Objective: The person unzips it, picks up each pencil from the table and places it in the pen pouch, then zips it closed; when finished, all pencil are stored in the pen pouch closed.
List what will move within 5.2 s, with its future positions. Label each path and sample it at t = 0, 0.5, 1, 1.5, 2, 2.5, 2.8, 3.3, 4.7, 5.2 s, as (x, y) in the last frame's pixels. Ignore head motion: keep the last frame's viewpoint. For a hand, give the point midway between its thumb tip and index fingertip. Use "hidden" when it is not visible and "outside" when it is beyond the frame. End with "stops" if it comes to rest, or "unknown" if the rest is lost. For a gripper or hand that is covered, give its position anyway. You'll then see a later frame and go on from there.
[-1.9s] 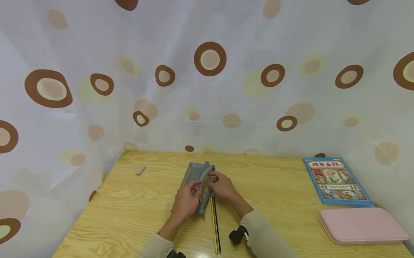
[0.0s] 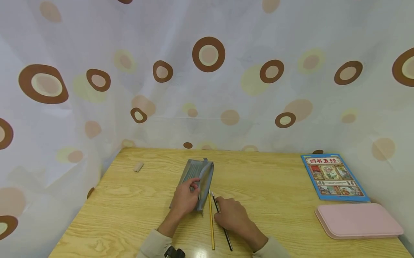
black pencil: (222, 222) (224, 220) (227, 215) (227, 203) (217, 192) (208, 189) hidden hidden hidden hidden
yellow pencil: (212, 220) (212, 220) (212, 220) (212, 220) (212, 220) (212, 220) (212, 220) (212, 220) (219, 218) (222, 217)
right hand: (223, 205) (224, 204) (227, 197) (228, 184) (220, 176) (213, 172) (211, 170) (214, 175) (219, 202) (223, 205)

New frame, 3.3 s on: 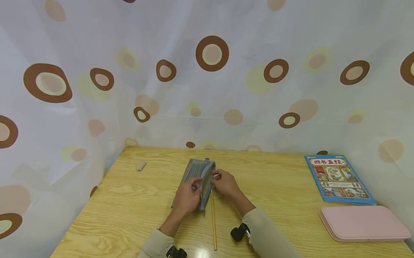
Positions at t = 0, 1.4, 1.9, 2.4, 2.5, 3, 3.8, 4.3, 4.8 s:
yellow pencil: (213, 220) (222, 219) (224, 218) (226, 209) (225, 207) (223, 199) (209, 190) hidden hidden
right hand: (217, 175) (222, 202) (226, 206) (225, 193) (225, 191) (225, 183) (216, 172) (213, 172) (223, 173)

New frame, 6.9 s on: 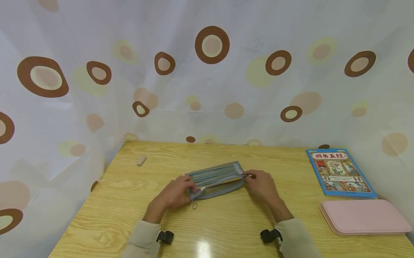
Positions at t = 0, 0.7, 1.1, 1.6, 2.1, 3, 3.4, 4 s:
gray mesh pen pouch: (217, 180) (225, 178) (225, 178) (222, 178) (225, 177) stops
left hand: (198, 194) (201, 180) (200, 173) (201, 171) (201, 171) (201, 172) stops
right hand: (247, 173) (255, 176) (259, 174) (244, 169) (210, 179) (202, 178) (203, 169) (207, 169)

